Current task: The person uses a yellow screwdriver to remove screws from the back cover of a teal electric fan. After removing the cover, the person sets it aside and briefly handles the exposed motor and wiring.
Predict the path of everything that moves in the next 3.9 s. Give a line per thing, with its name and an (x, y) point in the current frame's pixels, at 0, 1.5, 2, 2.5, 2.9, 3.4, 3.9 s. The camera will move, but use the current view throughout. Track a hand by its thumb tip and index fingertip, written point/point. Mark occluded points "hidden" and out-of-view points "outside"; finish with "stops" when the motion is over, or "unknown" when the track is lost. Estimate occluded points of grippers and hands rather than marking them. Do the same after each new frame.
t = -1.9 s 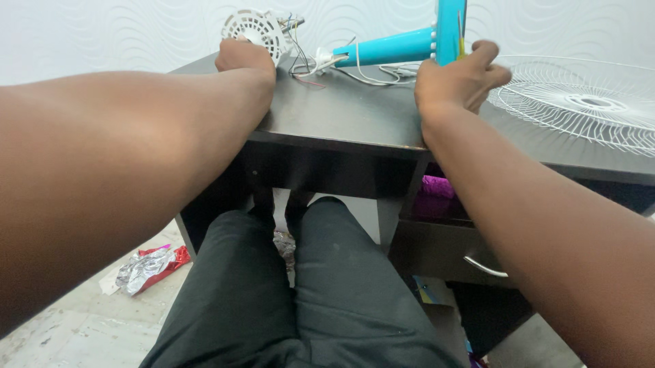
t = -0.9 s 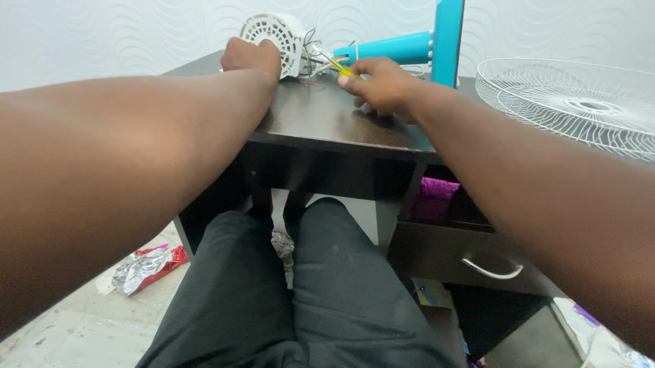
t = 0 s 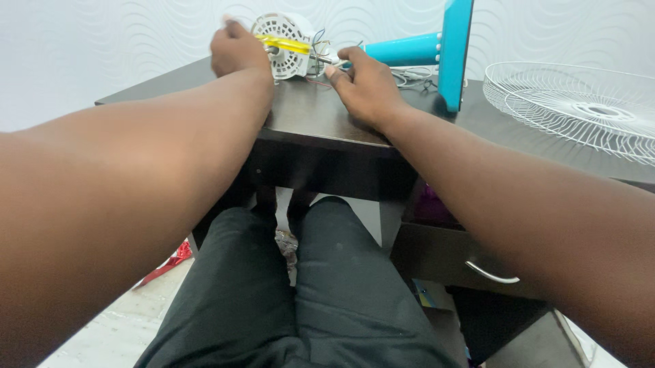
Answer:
yellow screwdriver: (276, 43) (215, 70) stops
teal fan stand with base: (430, 48) (430, 48) (437, 44) (440, 41) (437, 42) (467, 41) (467, 42)
left hand: (225, 15)/(242, 36) (276, 44)/(262, 49) (267, 36)/(264, 52) (275, 33)/(266, 50) (285, 36)/(270, 53) (267, 35)/(259, 52) (262, 32)/(255, 51)
right hand: (331, 72)/(343, 55) (352, 67)/(358, 74) (415, 33)/(422, 61) (446, 20)/(445, 54) (444, 25)/(430, 55) (458, 19)/(439, 44) (435, 18)/(423, 46)

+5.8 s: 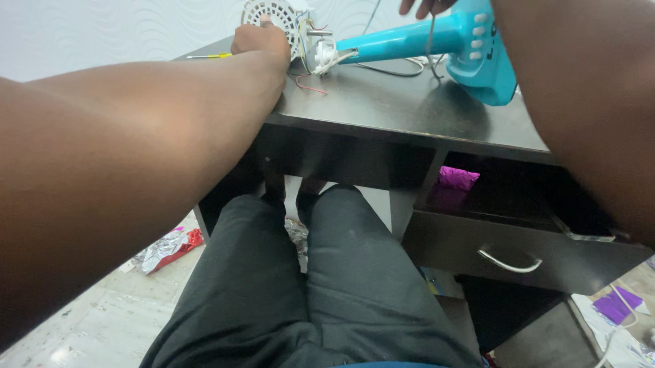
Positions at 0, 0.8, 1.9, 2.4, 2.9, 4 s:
white power cord: hidden (374, 86) (378, 86) (377, 47) (379, 78) (382, 79)
left hand: (264, 17)/(260, 41) (249, 16)/(251, 34) (251, 18)/(250, 36) (252, 18)/(250, 36) (261, 27)/(253, 42) (374, 88)/(372, 65)

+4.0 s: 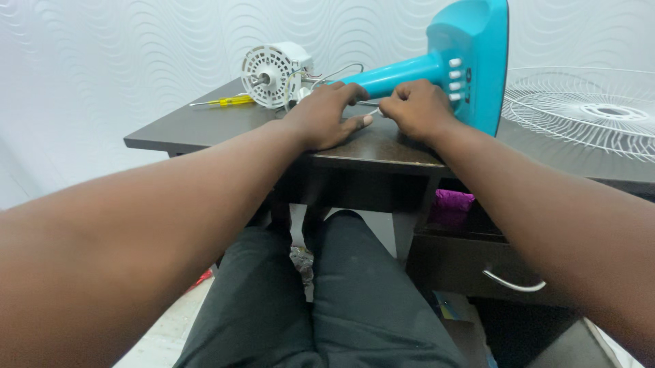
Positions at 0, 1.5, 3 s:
teal fan stand with base: (435, 68) (431, 67) (474, 62)
white power cord: (375, 111) (365, 122) (359, 119)
left hand: (367, 121)/(364, 99) (340, 99)/(343, 93) (305, 67)/(294, 66)
right hand: (383, 106)/(394, 113) (387, 102)/(395, 104) (430, 50)/(412, 64)

